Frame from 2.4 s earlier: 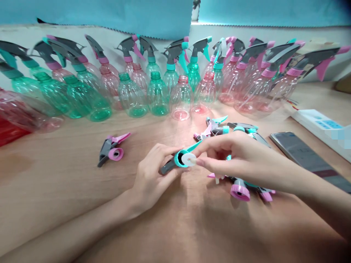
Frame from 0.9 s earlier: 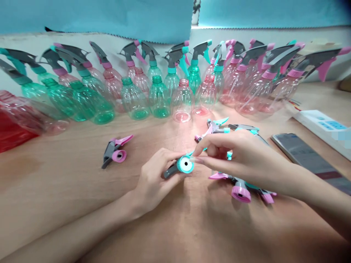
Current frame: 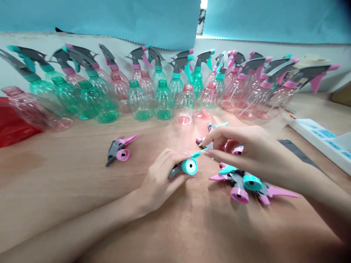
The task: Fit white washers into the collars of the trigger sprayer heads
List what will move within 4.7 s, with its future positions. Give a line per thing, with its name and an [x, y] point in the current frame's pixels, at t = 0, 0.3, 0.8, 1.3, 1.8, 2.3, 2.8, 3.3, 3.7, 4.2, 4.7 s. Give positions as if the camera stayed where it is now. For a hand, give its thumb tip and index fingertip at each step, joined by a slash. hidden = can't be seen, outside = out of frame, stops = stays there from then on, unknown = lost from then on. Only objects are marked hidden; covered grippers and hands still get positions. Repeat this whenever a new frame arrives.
teal and gray trigger sprayer head: [185, 166] [185, 165] [184, 165] [182, 169] [183, 171] [182, 170] [135, 153] [146, 147] stops
pink and gray trigger sprayer head: [236, 186] [236, 186] [236, 186] [236, 186] [236, 186] [236, 186] [236, 186] [245, 187] [211, 177] [187, 177] [185, 181]
teal and gray trigger sprayer head: [246, 178] [246, 178] [246, 178] [246, 178] [246, 178] [246, 178] [246, 178] [246, 178] [233, 175] [235, 181] [235, 181]
white washer: [191, 166] [191, 165] [189, 164] [188, 168] [188, 170] [188, 168] [167, 162] [146, 155] stops
left hand: [189, 173]/[194, 160] [189, 172]/[194, 159] [188, 171]/[194, 158] [192, 175]/[194, 158] [194, 178]/[194, 160] [189, 175]/[193, 158] [136, 161]/[139, 145] [224, 184]/[217, 174] [192, 173]/[186, 175] [191, 191]/[203, 189] [194, 187]/[190, 170]
right hand: [207, 154]/[207, 153] [206, 157]/[206, 157] [200, 164]/[201, 164] [197, 169]/[193, 168] [193, 172]/[192, 171] [198, 169]/[198, 177] [225, 151]/[217, 149] [225, 157]/[217, 153] [228, 171]/[233, 168] [208, 160]/[205, 158] [216, 167]/[213, 160]

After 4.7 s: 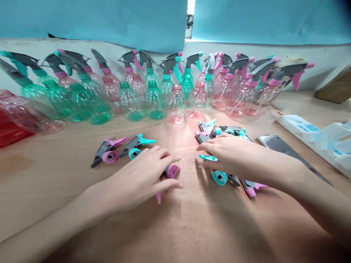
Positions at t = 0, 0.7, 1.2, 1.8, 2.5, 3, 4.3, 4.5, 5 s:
pink and gray trigger sprayer head: [168, 174] [168, 173] [174, 184] [172, 180] [172, 175] [173, 175] [169, 172] stops
white washer: hidden [173, 167] [181, 184] [180, 179] [182, 176] [183, 172] [176, 172] stops
left hand: [181, 182]/[178, 167] [175, 170]/[176, 164] [188, 194]/[185, 176] [184, 189]/[183, 172] [183, 182]/[182, 172] [184, 183]/[185, 169] [182, 183]/[181, 163] [182, 181]/[181, 163] [184, 185]/[182, 165]
right hand: [204, 163]/[201, 156] [187, 162]/[188, 165] [184, 188]/[190, 179] [182, 188]/[191, 172] [189, 173]/[187, 171] [194, 172]/[188, 184] [189, 177]/[188, 177] [189, 177]/[187, 180] [186, 175]/[187, 175]

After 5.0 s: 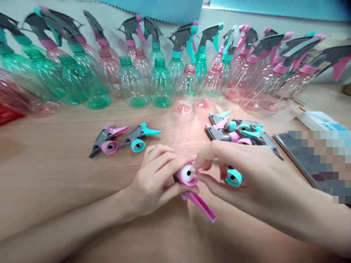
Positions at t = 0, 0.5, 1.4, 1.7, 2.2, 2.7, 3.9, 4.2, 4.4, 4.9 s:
pink and gray trigger sprayer head: [186, 180] [185, 180] [186, 181] [186, 182] [187, 184] [186, 183] [103, 174] [104, 169] [104, 166] [104, 166]
teal and gray trigger sprayer head: [234, 176] [234, 176] [234, 176] [234, 176] [234, 176] [234, 176] [234, 176] [234, 176] [234, 176] [248, 176]
white washer: [189, 173] [187, 174] [189, 174] [188, 175] [190, 177] [189, 176] [103, 174] [109, 171] [112, 169] [119, 165]
left hand: [197, 188]/[194, 163] [194, 189]/[191, 167] [196, 188]/[194, 163] [196, 192]/[194, 166] [196, 192]/[192, 173] [196, 191]/[193, 171] [80, 196]/[116, 167] [132, 168]/[151, 165] [174, 165]/[183, 165] [225, 160]/[228, 165]
right hand: [201, 177]/[203, 178] [198, 180]/[195, 174] [204, 176]/[202, 176] [199, 178]/[200, 176] [198, 183]/[195, 182] [198, 181]/[197, 178] [215, 174]/[214, 155] [224, 164]/[219, 147] [228, 149]/[222, 140] [241, 139]/[230, 134]

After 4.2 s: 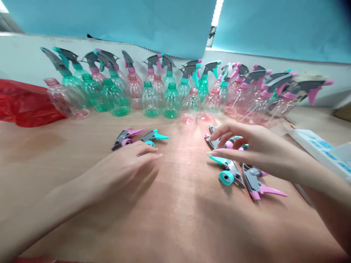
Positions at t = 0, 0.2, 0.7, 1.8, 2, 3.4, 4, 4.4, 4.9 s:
teal and gray trigger sprayer head: [229, 171] [229, 171] [233, 168] [198, 157] [193, 158] [191, 165] [189, 163] [187, 163] [187, 161]
white washer: hidden hidden hidden hidden hidden [193, 169] [192, 168] [195, 164] [200, 159]
left hand: [149, 157]/[161, 158] [180, 158]/[186, 161] [220, 160]/[223, 165] [203, 169]/[194, 161] [195, 168]/[191, 166] [187, 170]/[193, 165] [185, 169]/[189, 170] [187, 171]/[191, 168] [190, 170]/[193, 163]
right hand: [214, 154]/[212, 144] [217, 143]/[214, 139] [223, 136]/[219, 134] [203, 146]/[200, 148] [208, 147]/[212, 151] [202, 176]/[205, 167] [200, 171]/[201, 166] [202, 171]/[197, 176] [207, 163]/[204, 159]

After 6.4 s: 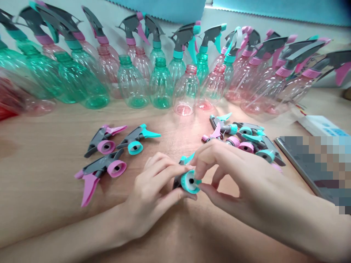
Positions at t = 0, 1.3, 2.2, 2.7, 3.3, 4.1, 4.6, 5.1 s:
teal and gray trigger sprayer head: [187, 178] [187, 179] [141, 167] [141, 161] stops
pink and gray trigger sprayer head: [220, 139] [220, 139] [220, 139] [220, 139] [229, 144] [200, 173] [198, 185] [207, 202]
white washer: [191, 181] [191, 180] [142, 180] hidden hidden hidden hidden hidden
white washer: hidden hidden hidden hidden hidden [207, 178] [203, 187] [211, 201]
left hand: [191, 184]/[191, 181] [190, 185]/[189, 186] [134, 183]/[142, 169] [152, 181]/[146, 184] [251, 155]/[241, 141] [206, 184]/[215, 170] [218, 206]/[210, 183] [218, 212]/[215, 198]
right hand: [212, 185]/[201, 182] [207, 182]/[195, 189] [220, 171]/[219, 160] [241, 155]/[236, 138] [262, 127]/[253, 118] [240, 163]/[242, 158] [223, 193]/[234, 198] [219, 209]/[232, 211]

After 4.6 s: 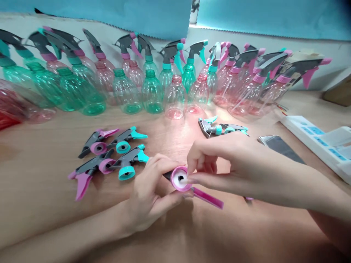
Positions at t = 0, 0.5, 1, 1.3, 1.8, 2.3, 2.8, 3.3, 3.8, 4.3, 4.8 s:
pink and gray trigger sprayer head: [180, 179] [186, 192] [182, 183] [183, 184] [182, 179] [184, 180] [183, 177] stops
white washer: [180, 178] [187, 190] [183, 181] hidden hidden hidden [185, 178] [203, 156] [182, 173] [183, 174] [184, 175]
left hand: [191, 193]/[187, 175] [193, 199]/[191, 187] [183, 185]/[184, 179] [182, 182]/[184, 184] [179, 178]/[181, 184] [180, 180]/[185, 181] [183, 179]/[189, 173] [188, 181]/[185, 171] [188, 182]/[187, 168] stops
right hand: [192, 179]/[201, 184] [193, 196]/[202, 196] [192, 189]/[193, 186] [197, 189]/[199, 194] [198, 185]/[198, 191] [194, 179]/[193, 188] [198, 184]/[193, 198] [215, 166]/[235, 167] [197, 165]/[206, 166] [199, 172]/[194, 171] [200, 173]/[187, 155]

